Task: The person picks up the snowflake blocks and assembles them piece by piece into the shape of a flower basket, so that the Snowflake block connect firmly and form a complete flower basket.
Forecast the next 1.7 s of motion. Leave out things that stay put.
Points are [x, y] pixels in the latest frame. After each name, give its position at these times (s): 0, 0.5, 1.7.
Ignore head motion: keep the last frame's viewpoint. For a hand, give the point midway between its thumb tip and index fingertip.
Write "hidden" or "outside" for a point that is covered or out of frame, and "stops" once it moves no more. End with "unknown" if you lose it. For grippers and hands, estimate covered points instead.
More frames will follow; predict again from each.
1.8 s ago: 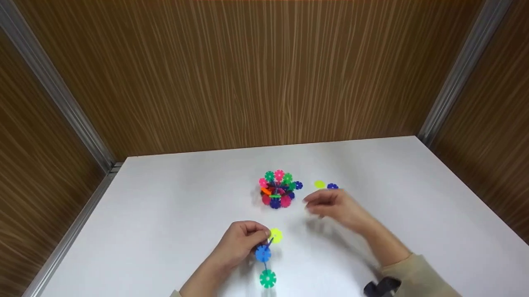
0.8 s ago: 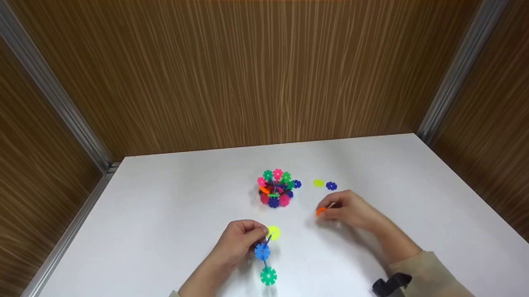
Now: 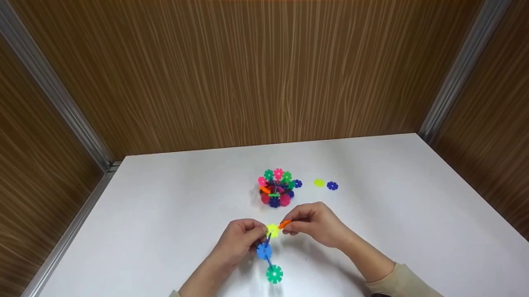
right hand: [288, 224] [286, 226] [308, 180]

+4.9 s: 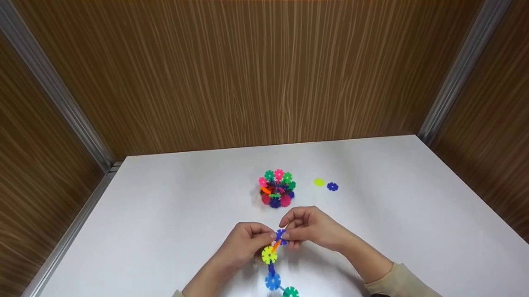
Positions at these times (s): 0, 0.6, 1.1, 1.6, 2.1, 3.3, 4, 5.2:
orange snowflake block: [275, 245] [267, 238] [267, 239] [267, 239] [266, 240] [268, 245] stops
dark blue snowflake block: [281, 237] [273, 229] [273, 230] [273, 230] [272, 231] [274, 236] [269, 235] [269, 235]
dark blue snowflake block: [332, 186] [332, 186] [336, 188] [295, 218] [283, 225] [283, 230] [275, 226] [277, 227]
yellow snowflake block: [319, 182] [319, 182] [319, 182] [319, 182] [319, 182] [319, 182] hidden [297, 215]
left hand: [281, 233] [273, 227] [273, 227] [273, 228] [273, 228] [274, 233] [272, 225] [273, 226]
right hand: [287, 229] [342, 180] [335, 188] [299, 215] [287, 227] [287, 231] [318, 186] [300, 209]

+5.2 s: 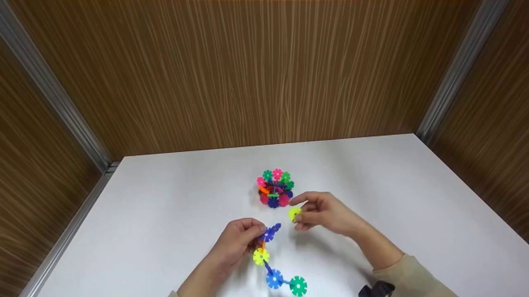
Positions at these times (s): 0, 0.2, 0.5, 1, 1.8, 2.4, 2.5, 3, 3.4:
chain of snowflake blocks (basket handle): [268, 267] [267, 267] [267, 268] [264, 269] [265, 270] [259, 267] [257, 266] [261, 201] [263, 196]
orange snowflake block: [263, 246] [263, 244] [263, 245] [262, 245] [263, 246] [261, 245] [261, 244] [274, 191] [279, 187]
dark blue snowflake block: [268, 235] [268, 235] [268, 235] [269, 237] [270, 237] [270, 237] [270, 237] [284, 187] [289, 184]
dark blue snowflake block: [275, 228] [276, 228] [276, 227] [276, 231] [277, 232] [278, 233] [278, 235] [290, 194] [296, 192]
yellow snowflake block: [295, 214] [287, 221] [287, 221] [285, 226] [286, 226] [287, 230] [289, 235] [299, 201] [303, 199]
left hand: [272, 226] [272, 225] [272, 225] [273, 228] [274, 228] [275, 227] [274, 225] [270, 214] [266, 215]
right hand: [298, 209] [290, 217] [289, 218] [289, 223] [288, 222] [290, 228] [292, 229] [305, 199] [309, 196]

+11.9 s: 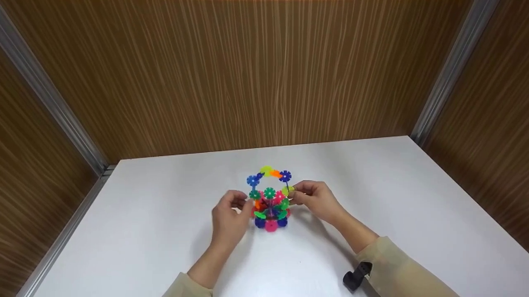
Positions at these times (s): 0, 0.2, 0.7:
left hand: [257, 197] [276, 205] [293, 206]

